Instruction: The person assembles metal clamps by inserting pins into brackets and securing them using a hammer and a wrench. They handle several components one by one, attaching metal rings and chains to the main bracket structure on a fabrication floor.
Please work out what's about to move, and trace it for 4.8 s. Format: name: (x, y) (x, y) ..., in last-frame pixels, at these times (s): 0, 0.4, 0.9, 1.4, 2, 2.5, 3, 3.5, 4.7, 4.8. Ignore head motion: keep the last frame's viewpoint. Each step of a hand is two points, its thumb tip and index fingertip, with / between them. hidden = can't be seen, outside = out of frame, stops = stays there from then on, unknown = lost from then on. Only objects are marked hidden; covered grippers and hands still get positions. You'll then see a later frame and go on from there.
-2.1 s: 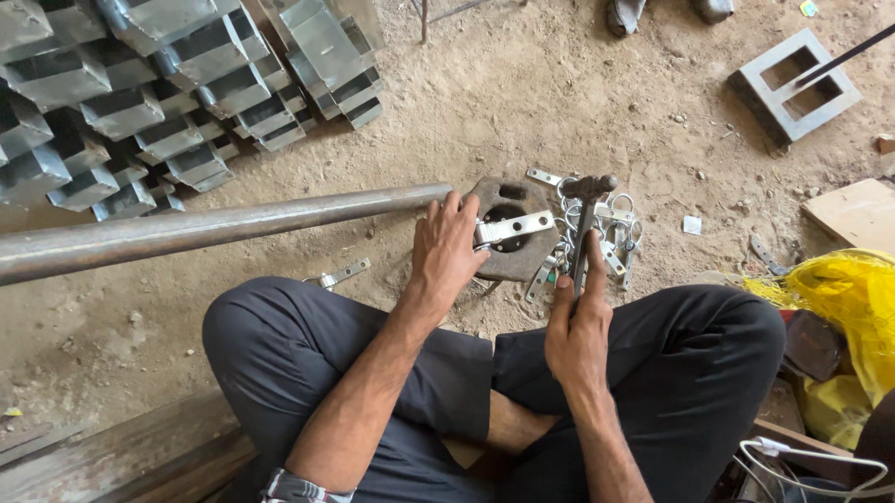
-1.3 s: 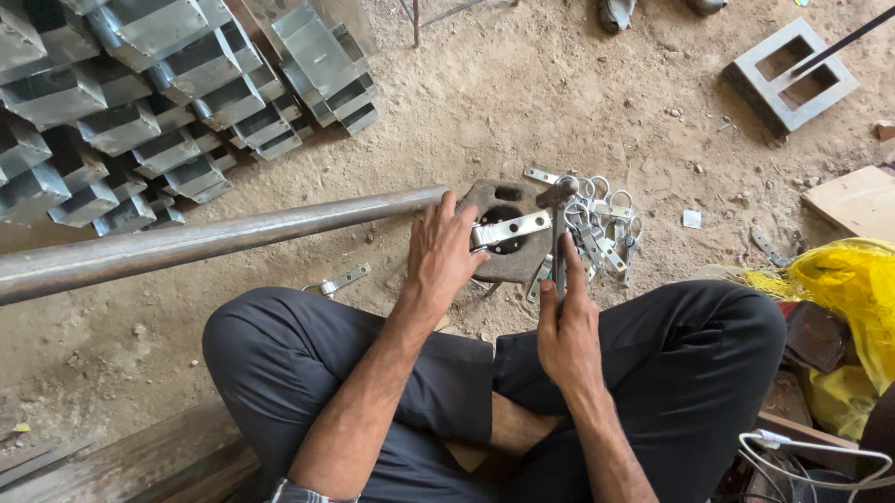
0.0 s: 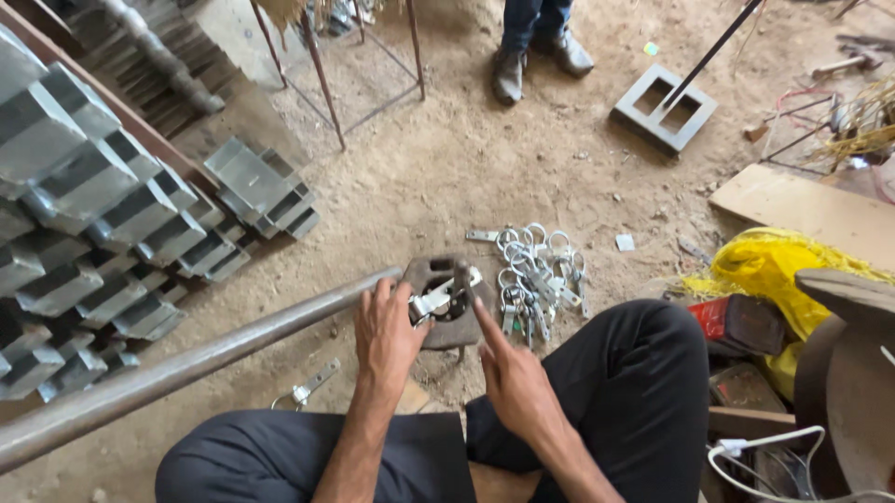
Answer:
small hammer with metal handle: (477, 310) (476, 330) (476, 318) (463, 315) (479, 309) (478, 299) (483, 299) (506, 298) (496, 299) (507, 297)
left hand: (430, 324)/(411, 296) (428, 324)/(407, 290) (424, 330)/(407, 292) (420, 331)/(400, 291) (423, 323)/(403, 295) (428, 322)/(407, 294) (425, 330)/(404, 291) (403, 294)/(395, 292) (414, 331)/(388, 289) (413, 324)/(393, 300)
right hand: (481, 351)/(484, 295) (483, 371)/(482, 319) (472, 360)/(481, 305) (465, 360)/(472, 310) (477, 354)/(485, 302) (478, 338)/(489, 287) (484, 333)/(493, 286) (497, 334)/(514, 289) (495, 338)/(506, 290) (503, 334)/(517, 288)

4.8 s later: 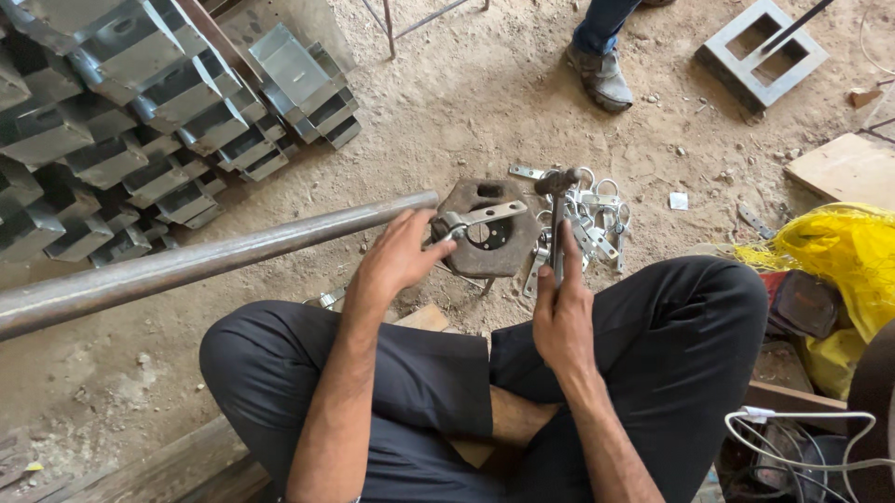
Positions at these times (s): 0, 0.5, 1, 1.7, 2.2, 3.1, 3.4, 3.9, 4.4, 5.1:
small hammer with metal handle: (557, 231) (548, 238) (529, 244) (563, 222) (544, 232) (516, 225) (512, 228) (559, 213) (551, 214) (530, 231)
silver strap clamp with ring: (475, 218) (474, 213) (474, 222) (472, 218) (471, 216) (453, 208) (458, 208) (457, 212) (459, 182) (452, 195)
left hand: (451, 247)/(432, 220) (455, 253)/(430, 205) (452, 254)/(434, 200) (442, 248)/(428, 197) (446, 245)/(435, 200) (437, 237)/(423, 200) (436, 243)/(421, 201) (434, 247)/(405, 212) (444, 235)/(412, 204) (437, 244)/(403, 211)
right hand: (545, 268)/(569, 223) (537, 268)/(560, 225) (528, 280)/(550, 229) (536, 274)/(569, 228) (535, 268)/(560, 224) (512, 261)/(532, 207) (507, 267)/(532, 217) (547, 246)/(543, 245) (535, 232)/(533, 222) (516, 251)/(516, 244)

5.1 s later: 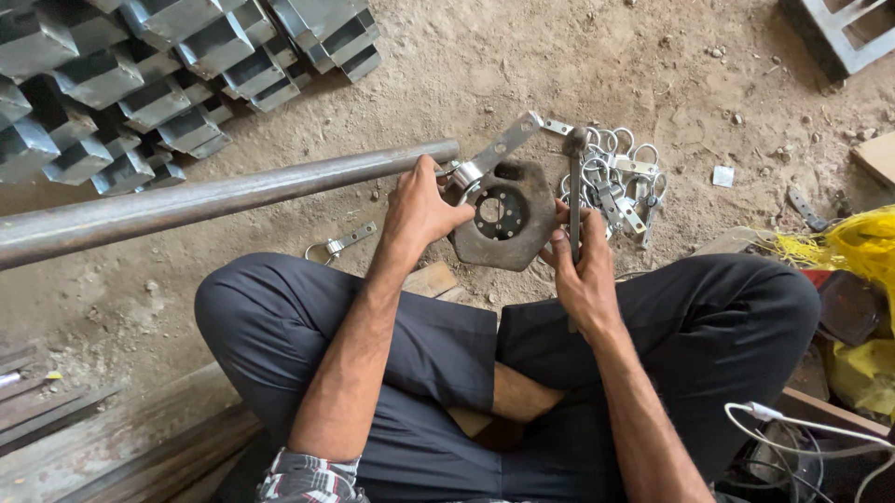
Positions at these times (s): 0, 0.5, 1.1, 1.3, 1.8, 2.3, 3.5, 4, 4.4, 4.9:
small hammer with metal handle: (575, 210) (587, 192) (597, 187) (598, 191) (583, 186) (585, 190) (590, 184) (568, 189) (596, 185) (608, 200)
silver strap clamp with ring: (489, 156) (505, 162) (510, 175) (516, 179) (508, 182) (509, 185) (521, 179) (537, 173) (530, 173) (526, 188)
left hand: (466, 210)/(432, 170) (481, 211)/(454, 172) (483, 219)/(462, 172) (484, 223)/(464, 176) (480, 213)/(464, 177) (479, 217)/(463, 178) (486, 211)/(472, 165) (498, 211)/(487, 168) (494, 216)/(478, 171) (488, 222)/(477, 181)
right hand: (556, 231)/(556, 222) (571, 218)/(574, 213) (582, 214)/(584, 201) (583, 217)/(584, 206) (568, 214)/(568, 215) (569, 212)/(572, 205) (580, 210)/(593, 194) (564, 221)/(590, 178) (578, 216)/(597, 185) (586, 229)/(604, 199)

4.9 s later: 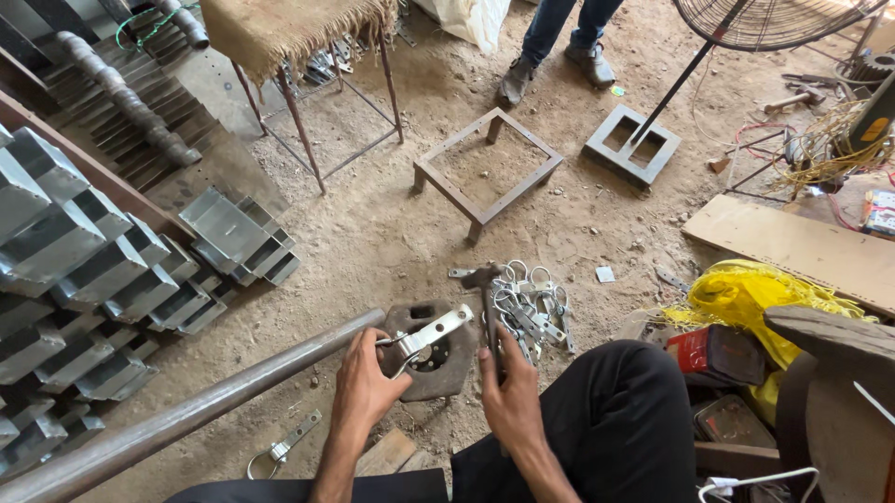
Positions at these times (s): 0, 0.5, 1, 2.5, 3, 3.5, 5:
small hammer with metal handle: (491, 326) (469, 328) (467, 333) (459, 372) (461, 374) (458, 377) (454, 377)
silver strap clamp with ring: (427, 335) (425, 337) (421, 339) (407, 341) stops
left hand: (404, 374)/(385, 341) (404, 378)/(389, 339) (397, 373)/(373, 335) (387, 379)/(364, 334) (388, 383)/(364, 338) (392, 379)/(365, 332) (394, 371)/(365, 323)
right hand: (482, 354)/(488, 325) (464, 358)/(472, 326) (468, 365)/(471, 316) (454, 403)/(453, 335) (456, 404)/(454, 336) (459, 408)/(454, 337) (455, 401)/(440, 341)

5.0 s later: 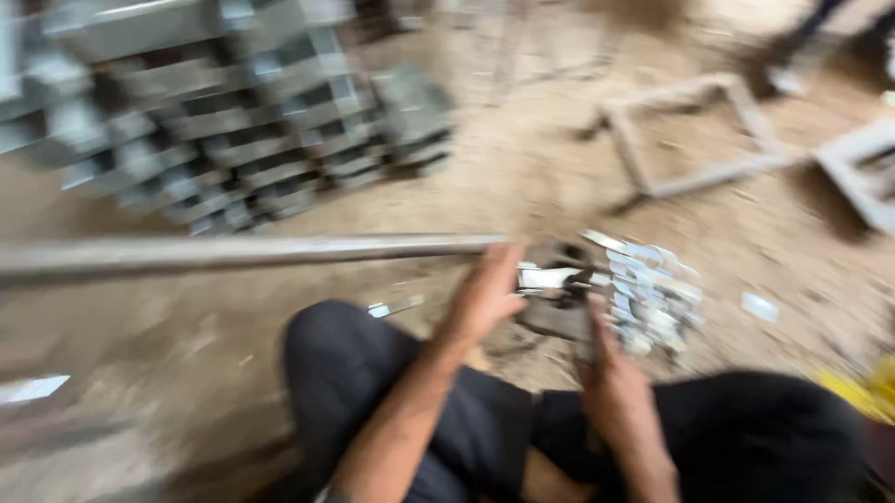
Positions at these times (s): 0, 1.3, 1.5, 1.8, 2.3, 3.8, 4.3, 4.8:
small hammer with metal handle: (592, 335) (737, 368) (685, 348) (642, 352) (639, 355) (591, 340) (606, 314) (617, 295)
silver strap clamp with ring: (548, 278) (550, 296) (550, 296) (550, 296) (550, 296) (536, 286) (542, 284) (553, 283)
left hand: (522, 302)/(517, 246) (458, 203)/(428, 183) (536, 274)/(514, 223) (530, 299)/(520, 239) (535, 292)/(520, 224) (517, 304)/(503, 252) (528, 276)/(503, 257) (520, 319)/(521, 258)
right hand: (577, 357)/(597, 296) (723, 356)/(757, 341) (670, 354)/(709, 323) (620, 362)/(663, 316) (619, 369)/(662, 316) (567, 354)/(595, 322) (534, 333)/(554, 302) (573, 325)/(593, 300)

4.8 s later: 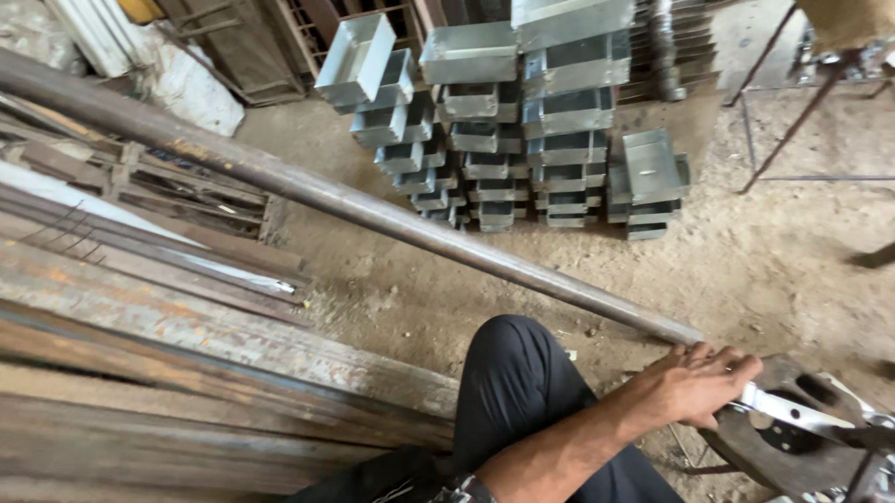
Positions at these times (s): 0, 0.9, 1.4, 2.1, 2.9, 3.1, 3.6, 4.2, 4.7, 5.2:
small hammer with metal handle: (867, 472) (876, 501) (854, 501) (826, 499) outside (825, 502) (824, 500) outside (806, 489) (812, 491)
left hand: (714, 428)/(745, 364) (727, 425)/(765, 370) (816, 361)/(780, 285) (684, 264)/(656, 227) (745, 421)/(748, 365) (744, 419)/(747, 364) (742, 419)/(748, 362) (741, 419)/(747, 362) (737, 417)/(741, 358) (735, 417)/(739, 360)
right hand: (779, 473)/(823, 460) outside/(887, 502) outside/(858, 501) outside/(844, 483) outside/(844, 483) outside/(849, 481) outside/(842, 483) outside/(841, 483) outside/(828, 474) outside/(829, 477)

